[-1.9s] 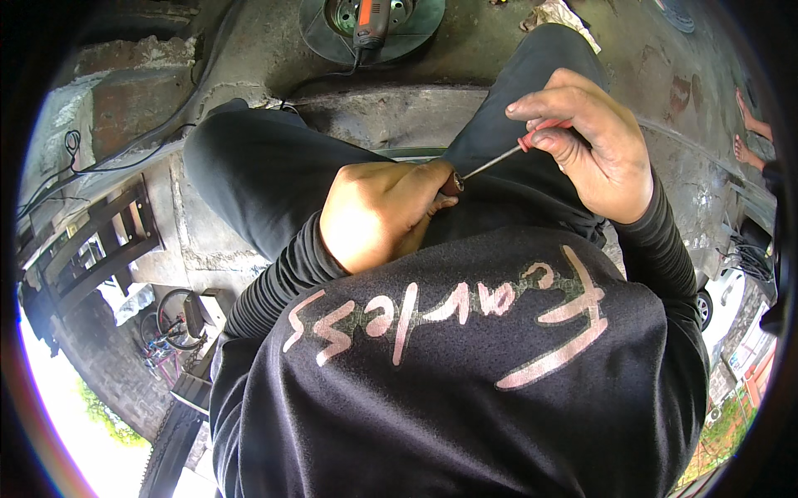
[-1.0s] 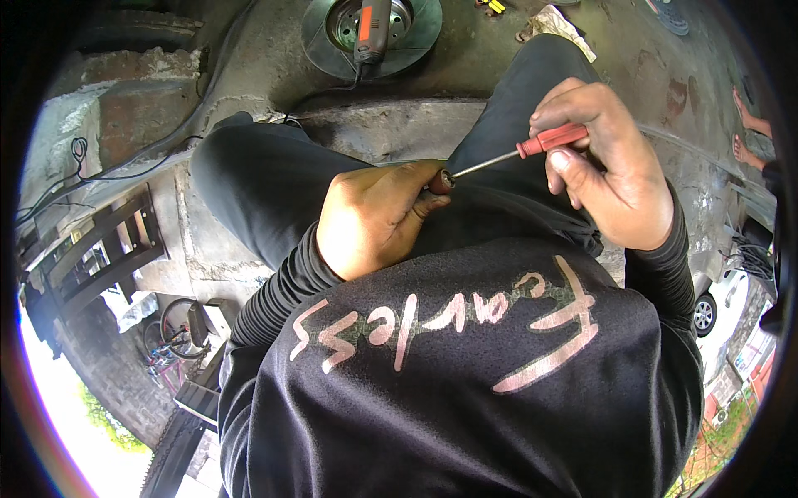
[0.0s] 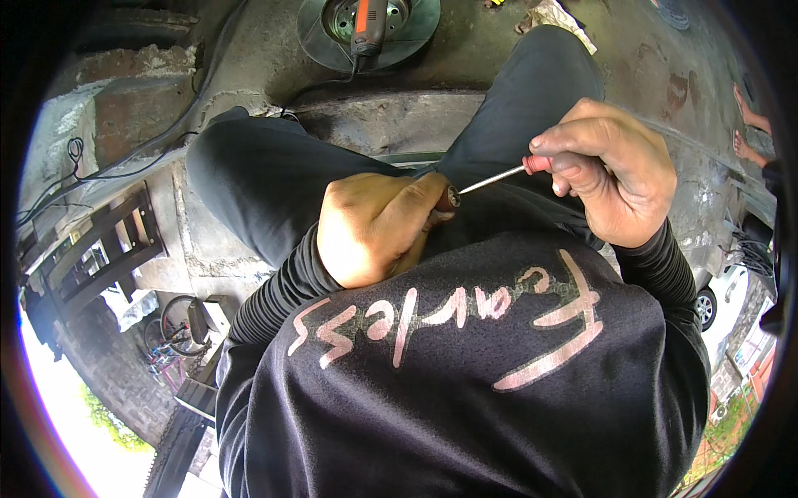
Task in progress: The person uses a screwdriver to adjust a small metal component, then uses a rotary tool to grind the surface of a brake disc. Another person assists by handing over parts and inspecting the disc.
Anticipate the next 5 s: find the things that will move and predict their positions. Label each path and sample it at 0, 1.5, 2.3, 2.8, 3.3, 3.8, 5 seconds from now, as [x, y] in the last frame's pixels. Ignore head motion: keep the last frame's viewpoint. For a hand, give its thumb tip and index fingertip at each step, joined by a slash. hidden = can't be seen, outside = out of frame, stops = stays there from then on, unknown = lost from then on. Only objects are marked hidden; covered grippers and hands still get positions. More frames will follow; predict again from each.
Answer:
red-handled screwdriver: [525, 167] [527, 168] [529, 23] [476, 3] stops
small sanding drum bit: [448, 198] [446, 201] [432, 147] [404, 103] [410, 84] [424, 39] outside
grey and orange corded rotary tool: [369, 21] [369, 21] [369, 21] [369, 21] [369, 21] [369, 21] [439, 10]
left hand: [440, 209]/[441, 185] [453, 218]/[444, 190] [434, 164]/[427, 146] [411, 116]/[410, 111] [412, 90]/[416, 88] [414, 62]/[411, 37] [452, 96]/[395, 10]
right hand: [542, 165]/[547, 144] [554, 169]/[550, 140] [545, 27]/[537, 21] [483, 4]/[486, 1] [471, 19]/[473, 12] [421, 43]/[414, 30] outside

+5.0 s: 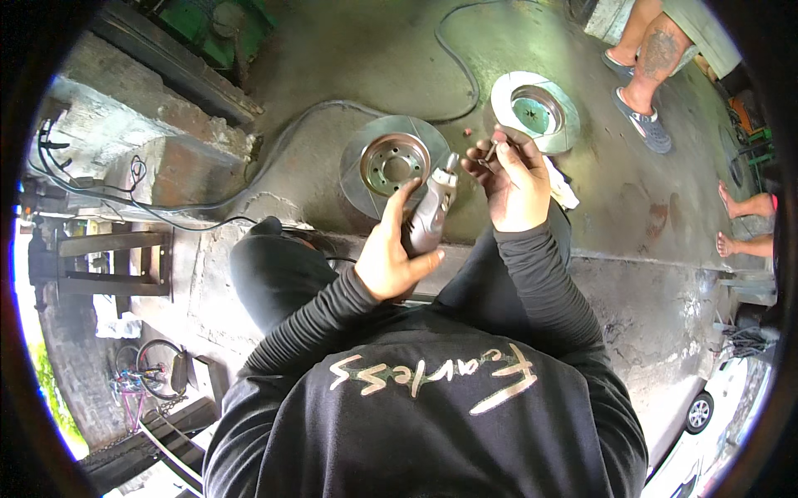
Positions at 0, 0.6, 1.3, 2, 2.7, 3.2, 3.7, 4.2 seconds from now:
small sanding drum bit: [496, 141] [447, 182] [444, 186] [438, 176] [455, 174] [452, 173] [433, 170] [448, 171]
grey and orange corded rotary tool: [430, 214] [431, 260] [433, 263] [430, 254] stops
left hand: [440, 257]/[412, 183] [430, 303]/[408, 227] [431, 299]/[412, 225] [429, 290]/[404, 215] stops
right hand: [505, 145]/[497, 130] [454, 191]/[450, 164] [453, 199]/[445, 170] [429, 205]/[432, 151] [428, 206]/[453, 139] [432, 201]/[458, 130] [448, 183]/[435, 156] [435, 200]/[437, 145]

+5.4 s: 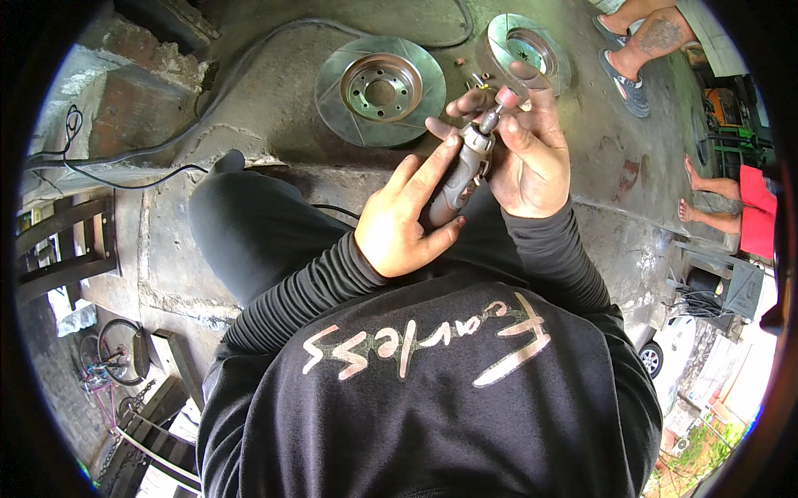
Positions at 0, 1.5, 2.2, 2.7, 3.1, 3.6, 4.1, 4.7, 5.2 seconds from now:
small sanding drum bit: [505, 97] [504, 100] [494, 95] [526, 123] [514, 102] [459, 63] [444, 66] [406, 69] [430, 54]
grey and orange corded rotary tool: [458, 182] [456, 177] [448, 171] [456, 200] [455, 184] [434, 155] [431, 153] [413, 161] [437, 146]
left hand: [449, 224]/[441, 135] [443, 218]/[441, 135] [448, 214]/[440, 126] [441, 252]/[449, 143] [448, 224]/[448, 131] [442, 196]/[411, 106] [442, 191]/[407, 110] [417, 151]/[387, 120] [432, 178]/[416, 109]
right hand: [494, 118]/[513, 62] [485, 126]/[511, 54] [483, 113]/[490, 69] [538, 143]/[487, 120] [514, 120]/[490, 121] [466, 130]/[446, 87] [445, 111]/[430, 100] [432, 120]/[402, 129] [452, 107]/[426, 118]

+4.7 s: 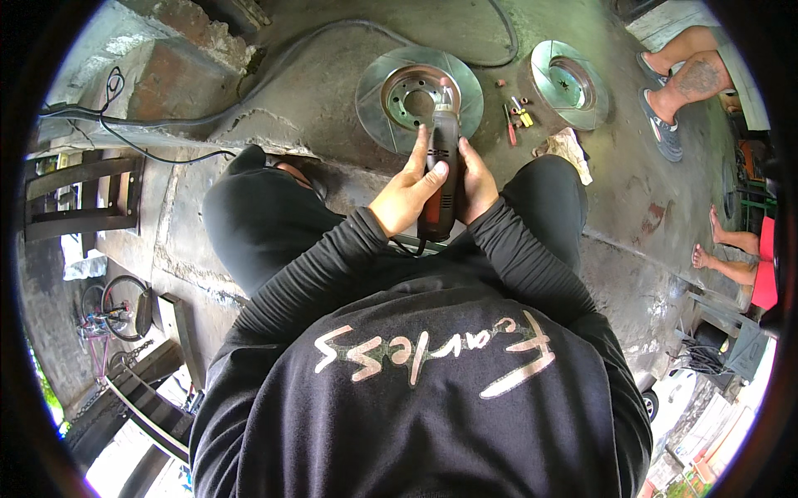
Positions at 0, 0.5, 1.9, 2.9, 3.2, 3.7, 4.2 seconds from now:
small sanding drum bit: [445, 83] [470, 72] [432, 84] [437, 86] [433, 88] [432, 86] [437, 84]
grey and orange corded rotary tool: [440, 174] [465, 163] [441, 141] stops
left hand: [445, 166]/[420, 131] [456, 194]/[450, 125] [453, 177]/[425, 151] [459, 179]/[429, 152] stops
right hand: [464, 137]/[434, 142] [486, 127]/[459, 134] [428, 134]/[450, 121] [432, 136]/[443, 128] [434, 136]/[443, 129] stops

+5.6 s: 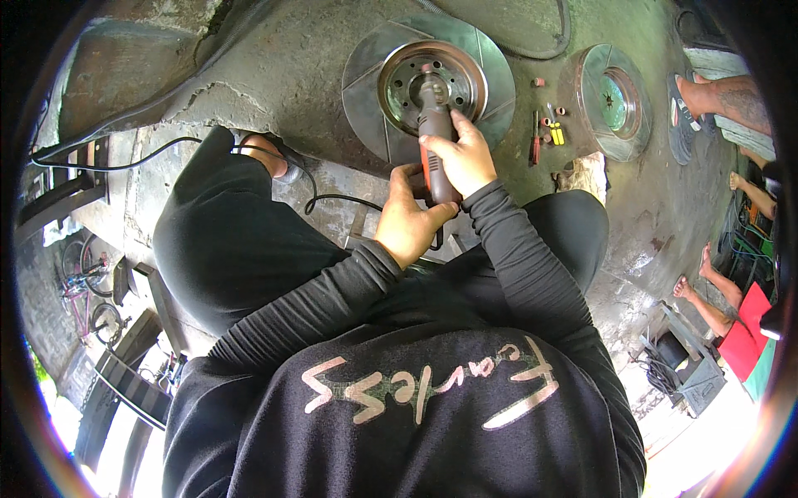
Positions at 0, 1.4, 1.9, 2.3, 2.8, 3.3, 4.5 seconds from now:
small sanding drum bit: [426, 68] [410, 71] [422, 67] [412, 71] [433, 65] [412, 71] [416, 67]

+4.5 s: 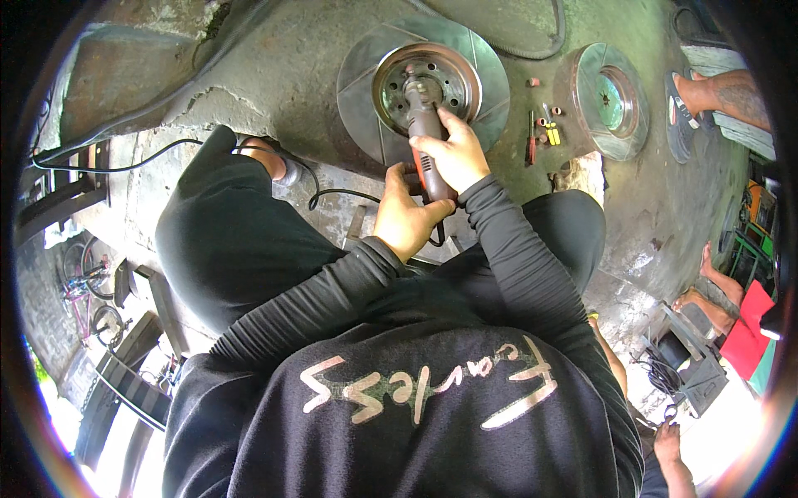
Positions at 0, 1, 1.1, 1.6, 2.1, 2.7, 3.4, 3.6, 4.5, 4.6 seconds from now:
small sanding drum bit: [410, 68] [414, 67] [422, 64] [425, 57] [408, 62] [408, 69] [421, 63] [419, 62] [420, 64] [412, 67]
left hand: [449, 202]/[413, 168] [446, 198]/[410, 161] [445, 197]/[408, 158] [441, 190]/[405, 152] [444, 191]/[410, 158] [450, 200]/[413, 166] stops

